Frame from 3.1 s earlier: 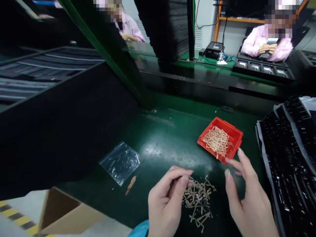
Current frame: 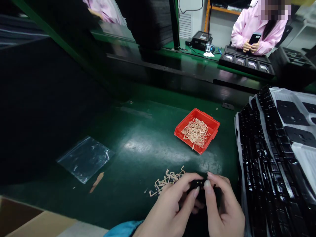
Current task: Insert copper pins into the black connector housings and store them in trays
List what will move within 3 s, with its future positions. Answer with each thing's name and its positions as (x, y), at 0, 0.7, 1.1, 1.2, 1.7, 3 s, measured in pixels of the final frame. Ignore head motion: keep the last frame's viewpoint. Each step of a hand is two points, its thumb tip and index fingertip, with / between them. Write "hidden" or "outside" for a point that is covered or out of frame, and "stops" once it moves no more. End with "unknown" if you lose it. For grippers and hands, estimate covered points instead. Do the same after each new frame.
black plastic housing: (198, 184) (197, 182) (193, 184) (196, 188) (188, 186) (196, 204)
left hand: (199, 188)/(208, 180) (184, 185)/(192, 183) (182, 175)/(187, 184) (187, 180)/(191, 190) (184, 172)/(186, 188) (185, 208)/(192, 209)
right hand: (209, 184)/(205, 176) (199, 184)/(210, 166) (194, 186)/(202, 165) (191, 184)/(198, 167) (200, 184)/(194, 185) (210, 198)/(200, 223)

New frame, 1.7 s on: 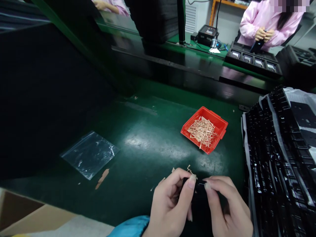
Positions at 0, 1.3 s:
black plastic housing: (198, 187) (210, 207)
left hand: (195, 173)/(196, 189) (202, 213)/(206, 212)
right hand: (211, 186)/(205, 187) (223, 201)/(215, 227)

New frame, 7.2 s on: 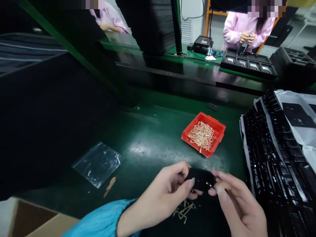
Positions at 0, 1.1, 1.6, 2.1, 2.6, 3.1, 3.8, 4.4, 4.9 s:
black plastic housing: (201, 180) (192, 182) (188, 185) (182, 177) (189, 183) (188, 186) (192, 189) (193, 192) (192, 196)
left hand: (202, 179)/(186, 185) (195, 187)/(200, 187) (183, 184)/(190, 192) (173, 175)/(177, 183) (180, 176)/(180, 192) (180, 183)/(185, 190) (177, 210)/(182, 199) (181, 195)/(190, 195) (186, 193)/(194, 196)
right hand: (217, 186)/(213, 175) (205, 182)/(207, 170) (198, 188)/(191, 172) (204, 181)/(206, 162) (199, 178)/(200, 167) (202, 183)/(194, 180) (206, 189)/(199, 195) (205, 189)/(196, 200) (206, 192)/(196, 208)

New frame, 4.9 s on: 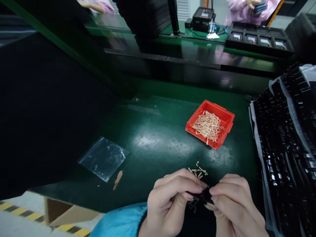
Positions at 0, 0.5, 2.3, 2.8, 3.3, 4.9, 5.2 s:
black plastic housing: (204, 196) (204, 190) (206, 83) (214, 84) (226, 87) stops
left hand: (197, 193)/(206, 194) (190, 201)/(200, 200) (210, 73)/(205, 69) (187, 160)/(188, 162) (194, 163)/(199, 173) (201, 184)/(211, 171) (206, 190)/(216, 177)
right hand: (219, 188)/(208, 207) (209, 188)/(209, 190) unknown

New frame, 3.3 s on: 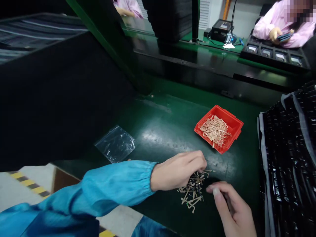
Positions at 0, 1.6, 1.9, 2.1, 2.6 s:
left hand: (199, 164)/(203, 175) (205, 185)/(215, 174) (209, 191)/(220, 181) (217, 179)/(223, 163) (162, 191)/(181, 127)
right hand: (215, 190)/(208, 193) (216, 191)/(207, 202) (216, 191)/(208, 205) unknown

